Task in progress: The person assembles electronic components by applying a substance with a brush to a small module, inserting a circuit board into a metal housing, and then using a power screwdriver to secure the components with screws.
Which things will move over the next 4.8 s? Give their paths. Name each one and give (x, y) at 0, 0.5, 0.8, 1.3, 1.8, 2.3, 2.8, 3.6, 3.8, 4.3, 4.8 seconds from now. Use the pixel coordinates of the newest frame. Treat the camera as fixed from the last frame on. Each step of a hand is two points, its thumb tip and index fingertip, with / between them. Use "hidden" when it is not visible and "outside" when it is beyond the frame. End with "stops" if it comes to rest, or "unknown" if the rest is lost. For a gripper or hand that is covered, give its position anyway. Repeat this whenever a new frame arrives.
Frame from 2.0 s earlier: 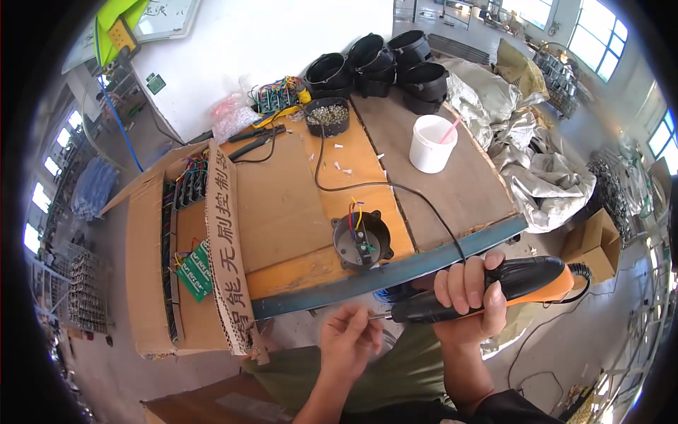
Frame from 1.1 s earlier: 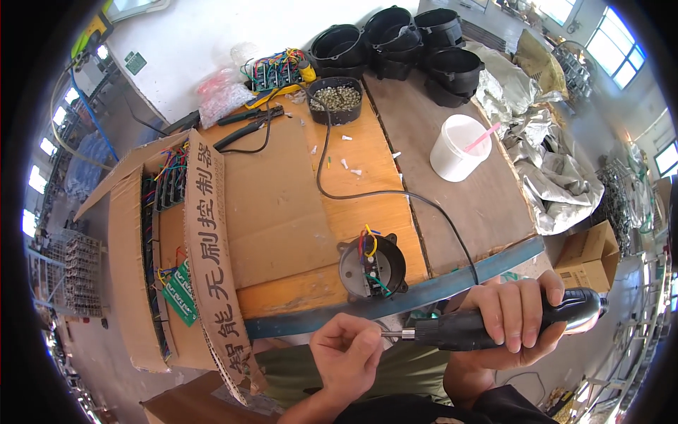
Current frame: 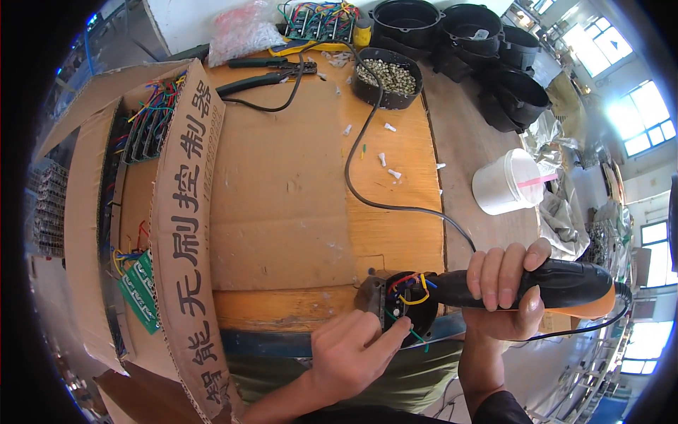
black and orange power screwdriver: (524, 288) (520, 290) (521, 296) (521, 283) (520, 325) (515, 310) (512, 335) (557, 374) (534, 384) (537, 411) (541, 396)
round black metal housing with wired board: (400, 307) (401, 305) (402, 305) (399, 309) (397, 309) (393, 308) (389, 308) (417, 298) stops
left hand: (394, 336)/(405, 320) (393, 336)/(405, 321) (395, 334)/(405, 321) (417, 356)/(353, 283) (416, 347)/(363, 267) (404, 335)/(369, 266) (407, 332)/(370, 268) (350, 372)/(351, 368) (353, 371)/(359, 360) (375, 387)/(386, 387) (400, 381)/(400, 380)
right hand: (536, 300)/(534, 257) (508, 307)/(509, 259) (480, 320)/(489, 271) (506, 290)/(507, 245) (443, 335)/(468, 296) (413, 297)/(448, 274) (400, 325)/(428, 294) (572, 397)/(592, 363) (536, 403)/(552, 370) (540, 421)/(544, 398) (557, 413)/(568, 386)

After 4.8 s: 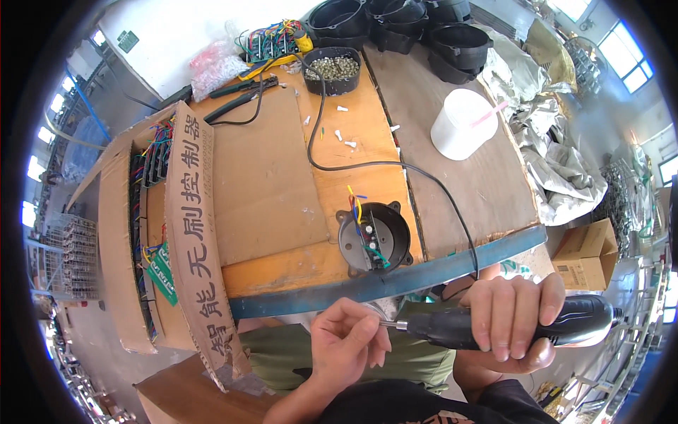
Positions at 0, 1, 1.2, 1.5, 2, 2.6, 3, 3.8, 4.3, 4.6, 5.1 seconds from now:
black and orange power screwdriver: (514, 324) (442, 211) (447, 207) (445, 206) (462, 208) (465, 221) (442, 242) (444, 250) (489, 253) (454, 186) (436, 173)
round black metal housing with wired board: (374, 237) (370, 241) (370, 242) (371, 244) (371, 244) (370, 249) (364, 249) (361, 245) (378, 240) stops
left hand: (369, 319)/(374, 321) (399, 278)/(336, 225) (392, 278)/(334, 228) (392, 278)/(331, 233) (391, 276)/(333, 231) (394, 275)/(339, 232) (393, 270)/(339, 231) (391, 268)/(339, 229) (395, 269)/(343, 227) stops
right hand: (543, 349)/(551, 311) (406, 248)/(419, 207) (386, 243)/(404, 209) (390, 244)/(397, 207) (415, 223)/(429, 196) (394, 234)/(408, 205) (360, 261)/(364, 238) (363, 261)/(368, 240) (417, 272)/(428, 223) (392, 201)/(403, 161) (397, 185)/(403, 153)

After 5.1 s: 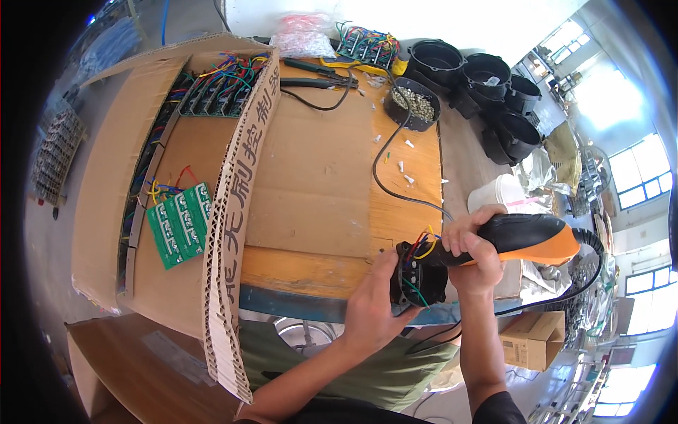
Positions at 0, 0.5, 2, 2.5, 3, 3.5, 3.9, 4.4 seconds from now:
black and orange power screwdriver: (505, 240) (508, 237) hidden hidden (486, 266) (497, 282) stops
round black metal housing with wired board: (417, 277) (419, 276) outside hidden hidden hidden hidden hidden
green circuit board panel with wires: (175, 228) (175, 228) (175, 228) (175, 228) (175, 228) (187, 196) (162, 196) (187, 316)
small green circuit board with colored wires: (199, 213) (199, 213) (199, 213) (199, 213) (199, 213) (210, 214) (219, 215) (230, 217)
right hand: (471, 237)/(481, 214) (478, 237)/(486, 213) (536, 236)/(513, 233) (505, 219)/(501, 226) (512, 284)/(496, 284) unknown

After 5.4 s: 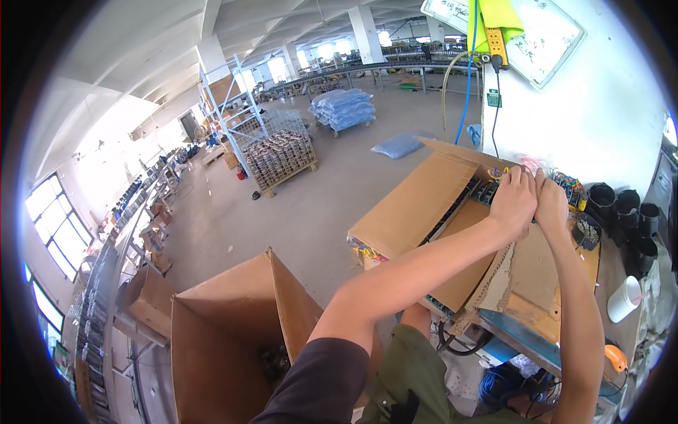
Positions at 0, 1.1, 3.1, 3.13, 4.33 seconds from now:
green circuit board panel with wires: hidden (516, 196) (489, 246) stops
small green circuit board with colored wires: hidden (536, 182) (512, 338) (511, 338) (487, 326)
left hand: (516, 215)/(528, 175) (513, 209)/(523, 173) (543, 310)/(550, 319) (542, 310)/(550, 318) (527, 309)/(538, 315)
right hand: (535, 172)/(539, 192) (553, 186)/(549, 200) (561, 330)/(560, 328) (559, 332)/(560, 329) (552, 329)/(559, 332)

